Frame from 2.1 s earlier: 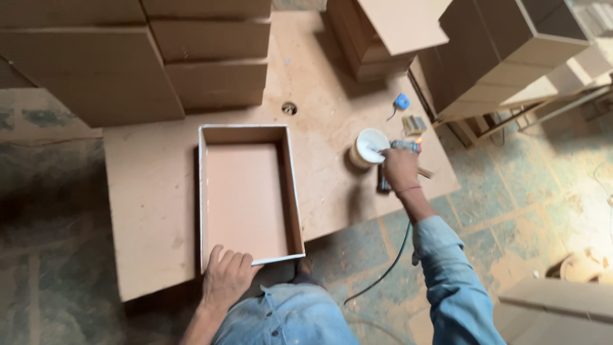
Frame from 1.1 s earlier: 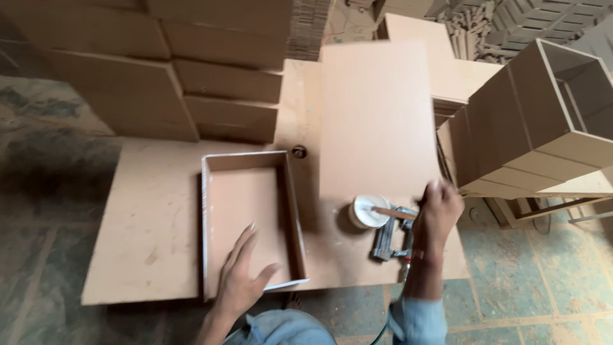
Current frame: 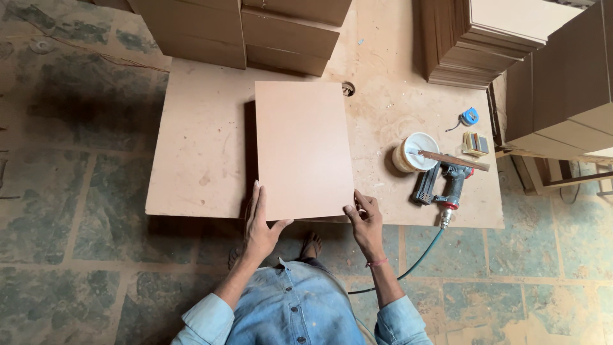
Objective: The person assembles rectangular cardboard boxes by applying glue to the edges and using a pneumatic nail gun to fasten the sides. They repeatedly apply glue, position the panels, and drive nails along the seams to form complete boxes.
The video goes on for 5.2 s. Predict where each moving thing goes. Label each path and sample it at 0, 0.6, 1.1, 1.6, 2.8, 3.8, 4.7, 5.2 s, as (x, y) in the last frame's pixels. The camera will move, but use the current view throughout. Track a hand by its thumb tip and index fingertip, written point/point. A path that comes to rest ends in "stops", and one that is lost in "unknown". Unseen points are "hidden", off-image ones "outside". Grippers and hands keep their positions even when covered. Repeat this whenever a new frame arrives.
red and gray pneumatic nail gun: (444, 183) (444, 183) (444, 183) (447, 181) (359, 233) (297, 242) (275, 242) (264, 255)
left hand: (289, 219)/(261, 185) (285, 217)/(266, 190) (289, 219)/(269, 192) (289, 224)/(269, 197) (282, 214)/(264, 190) (275, 217)/(269, 193) (259, 223)/(275, 195) (284, 122)/(284, 98)
right hand: (345, 207)/(353, 191) (355, 212)/(358, 201) (359, 215)/(359, 203) (446, 189)/(459, 191) (365, 235)/(370, 246) (308, 249)/(316, 255) (287, 249)/(296, 255) (273, 266)/(278, 266)

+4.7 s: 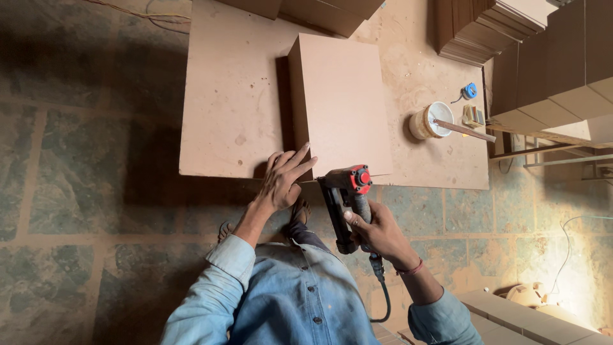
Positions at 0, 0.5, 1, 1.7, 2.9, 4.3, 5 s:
red and gray pneumatic nail gun: (348, 204) (338, 216) (416, 204) (449, 186) (391, 185) (325, 182) (362, 200)
left hand: (298, 187)/(313, 158) (320, 80)/(321, 52) (291, 141)/(275, 112) (292, 160)/(282, 151) (290, 161)/(288, 151) (291, 159)/(296, 147) (305, 87)/(307, 66)
right hand: (347, 212)/(351, 218) (328, 230)/(330, 230) (400, 211)/(399, 218) (434, 189)/(436, 203) (381, 194)/(387, 199) (327, 192)/(330, 192) (357, 200)/(363, 214)

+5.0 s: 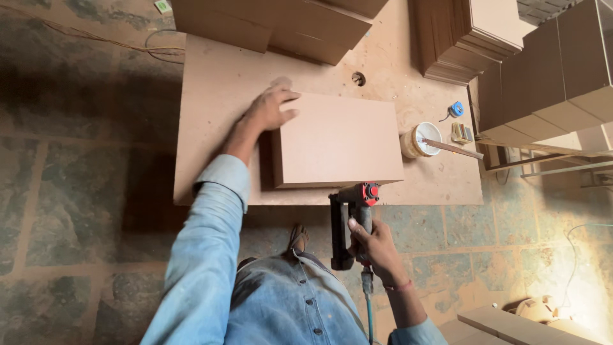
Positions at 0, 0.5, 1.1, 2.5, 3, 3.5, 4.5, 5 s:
cardboard box with glued rim and base: (335, 142) (315, 135) (318, 135) (318, 135) (318, 135) (318, 135) (335, 148) (335, 148)
flat cardboard panel: (339, 139) (318, 133) (323, 133) (323, 133) (323, 133) (323, 132) (339, 145) (339, 145)
red and gray pneumatic nail gun: (353, 222) (394, 209) (393, 226) (343, 229) (327, 230) (317, 241) (411, 218) (411, 211)
left hand: (299, 114)/(300, 95) (297, 209)/(285, 194) (332, 200)/(338, 190) (295, 203)/(300, 192) (279, 210)/(301, 192) (293, 121)/(296, 99) (346, 186)/(358, 179) (347, 186)/(357, 179)
right hand: (350, 222)/(356, 235) (391, 211)/(393, 223) (391, 230)/(398, 242) (340, 237)/(346, 241) (324, 240)/(335, 245) (317, 254)/(319, 247) (409, 219)/(415, 233) (410, 215)/(415, 225)

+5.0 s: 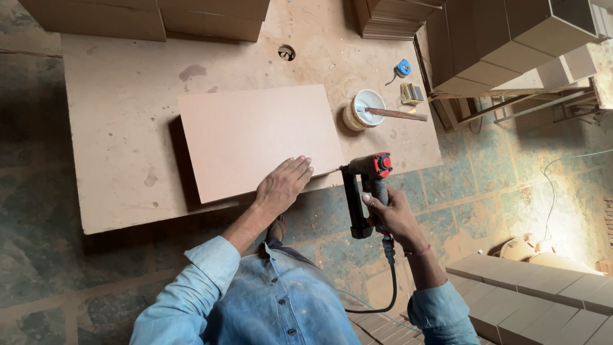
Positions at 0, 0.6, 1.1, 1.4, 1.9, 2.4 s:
red and gray pneumatic nail gun: (366, 192) (348, 197) (340, 199) (323, 202) (312, 201) (279, 206)
left hand: (299, 176)/(309, 167) (286, 179)/(294, 169) (281, 180)/(289, 171) (265, 182)/(268, 172) (252, 183)/(258, 173) (239, 189)/(236, 174)
right hand: (364, 196)/(373, 205) (347, 202)/(355, 209) (338, 202)/(348, 210) (322, 207)/(331, 216) (309, 204)/(320, 213) (279, 213)/(289, 217)

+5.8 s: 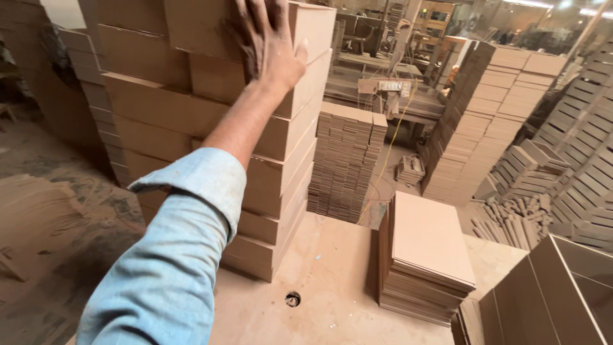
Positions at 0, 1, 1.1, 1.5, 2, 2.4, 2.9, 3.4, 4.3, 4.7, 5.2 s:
open rectangular cardboard frame: (579, 292) outside outside (258, 318) outside outside outside outside outside outside outside
right hand: (431, 312)/(438, 307) outside outside outside outside outside outside outside outside outside outside

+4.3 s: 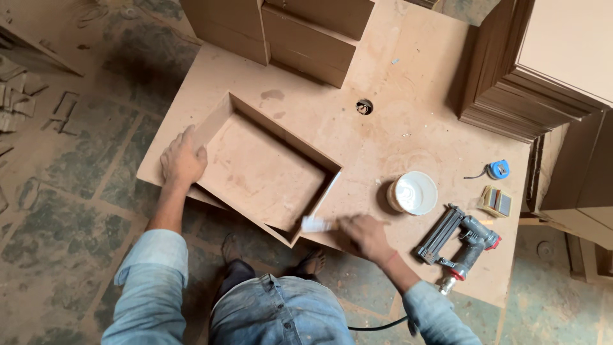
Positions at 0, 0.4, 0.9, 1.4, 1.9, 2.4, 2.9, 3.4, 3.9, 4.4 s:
glue brush with wooden handle: (340, 224) (308, 261) (256, 253) (289, 240) (228, 229) (268, 239) (254, 236) (243, 241) (248, 244) (195, 213)
open rectangular cardboard frame: (261, 168) (259, 165) (254, 165) (261, 163) (268, 166) (253, 143) (242, 143) (256, 145) (252, 165) (263, 165)
left hand: (205, 148)/(192, 124) (194, 138)/(190, 137) (190, 144)/(188, 142) (195, 157)/(197, 150) (196, 157)/(218, 136) (229, 209)/(216, 202) (197, 160)/(203, 154) (220, 186)/(217, 161) (223, 193)/(218, 183) (163, 151)/(163, 142)
right hand: (349, 230)/(338, 216) (322, 275)/(312, 253) (268, 268)/(264, 245) (282, 254)/(295, 237) (237, 243)/(241, 217) (270, 247)/(278, 233) (266, 244)/(262, 222) (252, 258)/(253, 231) (254, 257)/(260, 234) (211, 236)/(211, 207)

